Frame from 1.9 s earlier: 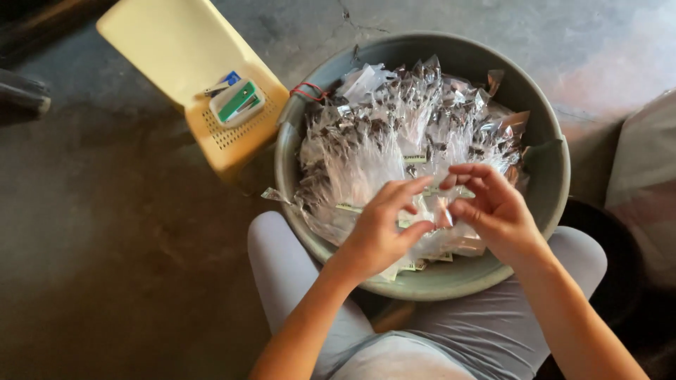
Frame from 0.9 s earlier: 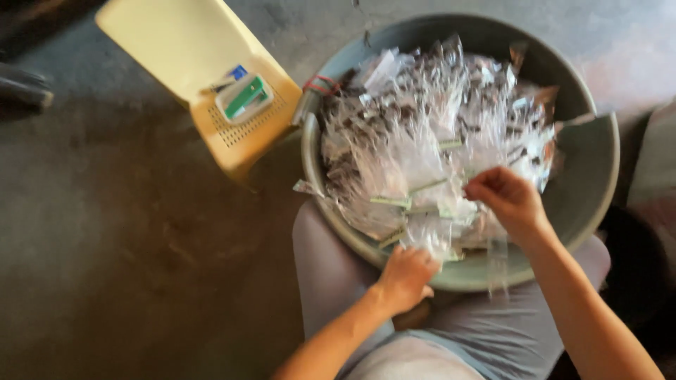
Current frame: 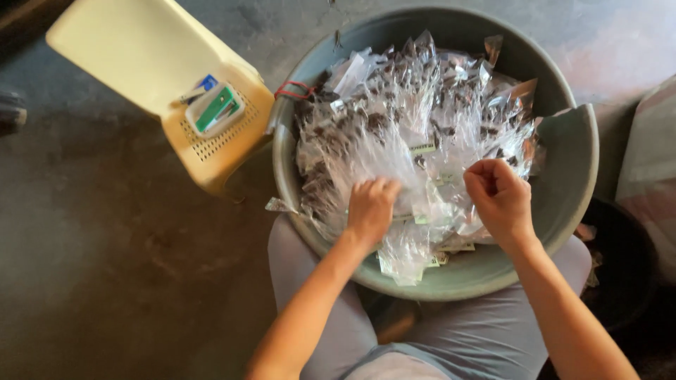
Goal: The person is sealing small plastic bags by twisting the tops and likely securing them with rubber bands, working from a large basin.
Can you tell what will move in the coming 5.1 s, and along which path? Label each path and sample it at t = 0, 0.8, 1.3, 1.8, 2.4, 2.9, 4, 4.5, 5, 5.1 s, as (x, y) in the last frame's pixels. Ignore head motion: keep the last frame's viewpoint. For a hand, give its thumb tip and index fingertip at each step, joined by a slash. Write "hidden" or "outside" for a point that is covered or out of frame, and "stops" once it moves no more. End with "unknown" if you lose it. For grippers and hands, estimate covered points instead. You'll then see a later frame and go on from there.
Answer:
clear plastic tie strip: (486, 195) (463, 170) (448, 166) (576, 204) (555, 241) (477, 198) (468, 206) (641, 230) (658, 220) (652, 215)
bunch of labeled clear packets: (378, 160) (421, 149) (434, 179) (434, 229) (470, 237) (464, 220) (463, 224) (534, 234) (565, 207) (538, 200)
labeled clear plastic packet: hidden hidden hidden (353, 187) (354, 180) (428, 190) hidden hidden hidden hidden
labeled clear plastic packet: (415, 111) (415, 111) (415, 111) (415, 111) (415, 111) (415, 111) (415, 111) (415, 111) (405, 102) (408, 96)
left hand: (396, 199)/(396, 196) (443, 172)/(450, 154) (407, 149)/(415, 153) (523, 227)/(525, 217) (366, 216)/(372, 209) (425, 182)/(423, 171) (445, 204)/(447, 208) (497, 216)/(486, 204) (408, 129)/(410, 129) (420, 132)/(423, 134)
right hand: (470, 178)/(473, 174) (454, 160)/(453, 160) (473, 175)/(480, 182) (562, 218)/(590, 174) (595, 224)/(590, 222) (466, 201)/(467, 197) (488, 226)/(493, 204) (634, 233)/(647, 215) (639, 219)/(642, 219) (593, 207)/(601, 199)

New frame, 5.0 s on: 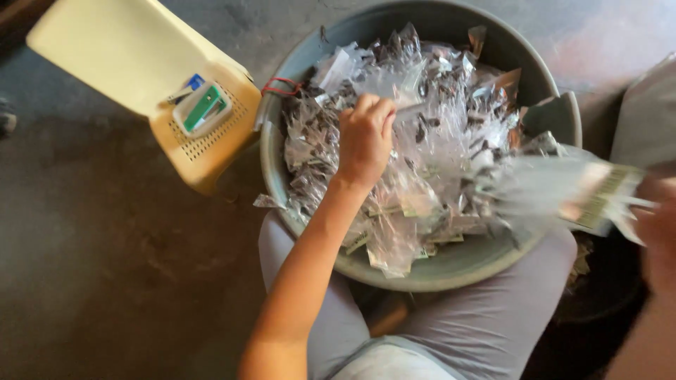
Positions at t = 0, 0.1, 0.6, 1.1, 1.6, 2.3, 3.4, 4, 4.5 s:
clear plastic tie strip: (639, 203) (633, 197) (597, 162) (493, 155) (515, 162) (633, 126) (492, 173) (588, 198) (643, 212)
bunch of labeled clear packets: (549, 192) (522, 185) (507, 187) (475, 193) (468, 193) (489, 164) (456, 218) (471, 213) (532, 211)
labeled clear plastic packet: (391, 90) (393, 83) (400, 93) (458, 131) hidden hidden hidden hidden hidden
labeled clear plastic packet: (339, 68) (339, 68) (339, 68) (339, 68) (339, 68) (344, 60) (446, 148) hidden hidden
labeled clear plastic packet: hidden hidden hidden hidden hidden hidden hidden (383, 186) (413, 177)
left hand: (394, 117)/(396, 117) (405, 119)/(409, 121) (420, 129)/(426, 129) (467, 161)/(472, 142) (455, 156)/(459, 160) (332, 86)/(332, 78) (455, 172)/(466, 162) (556, 202)/(573, 191) (420, 198)/(417, 195)
right hand: (621, 203)/(624, 202) (575, 191)/(583, 183) (527, 168)/(529, 166) (476, 147)/(480, 146) (486, 173)/(495, 151) (565, 157)/(563, 155) (470, 171)/(470, 159) (568, 197)/(573, 185) outside/(674, 218)

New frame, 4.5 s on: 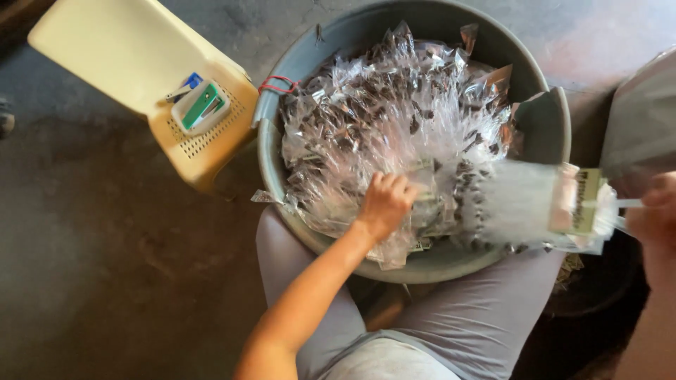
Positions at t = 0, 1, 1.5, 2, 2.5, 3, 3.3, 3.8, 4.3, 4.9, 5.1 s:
clear plastic tie strip: (628, 204) (496, 164) (510, 170) (506, 167) (532, 161) (585, 198) (537, 183) (465, 161) (492, 171) (480, 181) (482, 176)
bunch of labeled clear packets: (523, 206) (454, 202) (464, 205) (459, 202) (475, 202) (502, 216) (489, 204) (445, 206) (445, 215) (452, 214) (452, 215)
labeled clear plastic packet: (407, 174) (432, 141) hidden hidden hidden hidden hidden hidden hidden hidden hidden
labeled clear plastic packet: hidden hidden hidden hidden hidden (393, 141) (386, 139) (429, 138) hidden hidden hidden
left hand: (414, 195)/(411, 192) (435, 163)/(448, 150) (447, 171)/(445, 170) (452, 170)/(459, 161) (474, 168)/(476, 160) (441, 190)/(442, 193) (389, 166)/(392, 164) (424, 156)/(434, 137) (440, 165)/(442, 166) (450, 172)/(457, 161) (449, 170)/(456, 162)
right hand: (662, 206)/(658, 209) (450, 159)/(453, 149) (465, 170)/(463, 164) (458, 165)/(461, 160) (493, 175)/(496, 159) (613, 188)/(608, 190) (567, 179)/(566, 174) (445, 150)/(443, 149) (444, 166)/(444, 155) (462, 168)/(460, 165) (461, 166)/(454, 154)

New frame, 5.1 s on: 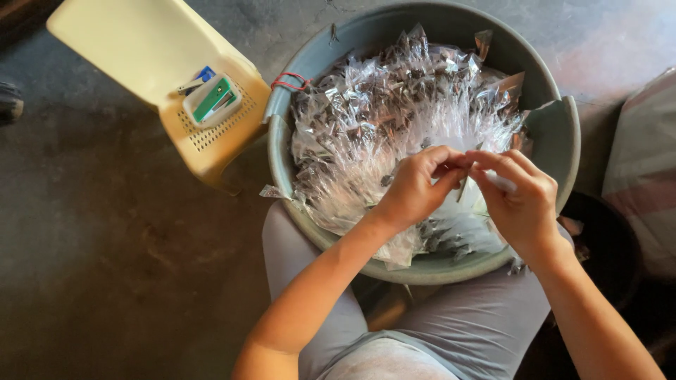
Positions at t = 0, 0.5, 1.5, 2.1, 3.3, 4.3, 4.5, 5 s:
clear plastic tie strip: (496, 179) (556, 179) (522, 185) (471, 176) (542, 188) (473, 178) (459, 176) (464, 180)
bunch of labeled clear packets: (465, 216) (490, 224) (466, 209) (447, 214) (479, 222) (449, 200) (433, 209) (439, 218)
labeled clear plastic packet: hidden hidden (390, 132) (435, 141) hidden hidden hidden hidden
labeled clear plastic packet: hidden hidden hidden (309, 138) (309, 138) (333, 114) (403, 145) hidden
left hand: (464, 172)/(471, 165) (497, 177)/(501, 170) (384, 140)/(383, 140) (436, 162)/(445, 151) (468, 186)/(474, 173) (331, 114)/(337, 119) (392, 143)/(397, 136) (423, 160)/(427, 158)
right hand: (476, 168)/(470, 156) (515, 183)/(519, 169) (501, 182)/(502, 179) (444, 157)/(445, 161) (566, 180)/(575, 193) (478, 165)/(478, 162) (432, 161)/(429, 162) (430, 160)/(427, 151)

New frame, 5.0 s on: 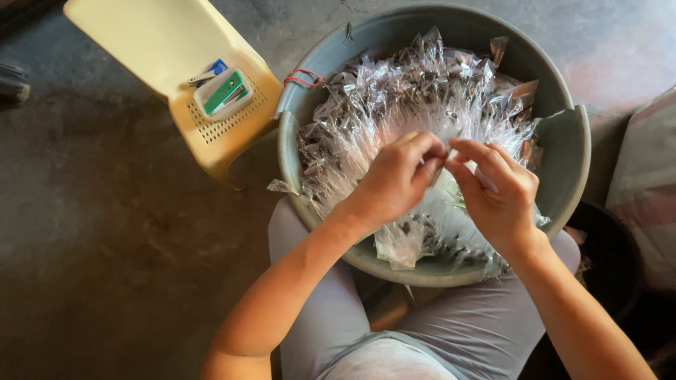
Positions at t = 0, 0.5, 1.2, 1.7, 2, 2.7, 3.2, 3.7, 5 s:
clear plastic tie strip: (483, 179) (518, 173) hidden hidden hidden hidden (554, 205) hidden hidden
bunch of labeled clear packets: (454, 216) (478, 233) (486, 213) (453, 219) (448, 217) (458, 213) (488, 205) (478, 198) (451, 207)
labeled clear plastic packet: (343, 200) (343, 200) (335, 191) (425, 174) (427, 188) hidden hidden hidden hidden
labeled clear plastic packet: hidden hidden hidden hidden hidden (338, 155) (338, 155) (379, 113) hidden
left hand: (440, 159)/(444, 156) (496, 173)/(495, 167) (347, 221)/(365, 213) (424, 176)/(430, 161) (427, 173)/(436, 167) (531, 197)/(529, 176) (379, 170)/(388, 160) (377, 156)/(375, 150) (416, 169)/(419, 147)
right hand: (448, 158)/(447, 149) (506, 178)/(504, 169) (572, 178)/(574, 173) (435, 168)/(429, 168) (437, 170)/(436, 163) (544, 200)/(546, 186) (580, 197)/(589, 193) (518, 181)/(517, 175) (436, 166)/(429, 169)

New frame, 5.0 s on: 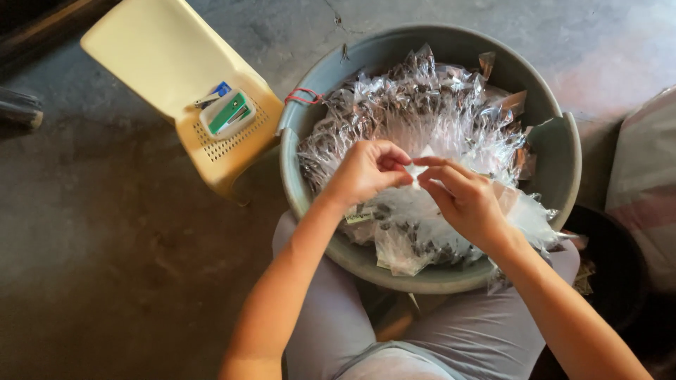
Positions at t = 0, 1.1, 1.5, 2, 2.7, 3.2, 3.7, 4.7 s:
clear plastic tie strip: hidden hidden hidden hidden (492, 122) (456, 150) (431, 169) (430, 161)
bunch of labeled clear packets: (444, 216) (443, 213) (438, 214) (438, 217) (464, 214) (426, 220) (410, 214) (423, 204)
left hand: (410, 181)/(412, 161) (397, 153)/(400, 150) (404, 148)/(403, 142) (424, 169)/(433, 159) (452, 241)/(442, 135) (460, 179)/(463, 181) (414, 154)/(418, 156) (420, 163)/(421, 168)
right hand: (427, 178)/(421, 180) (430, 195)/(424, 200) (450, 178)/(451, 176) (433, 166)/(431, 165) (478, 134)/(478, 146) (441, 144)/(444, 149) (418, 167)/(425, 157) (443, 163)/(438, 161)

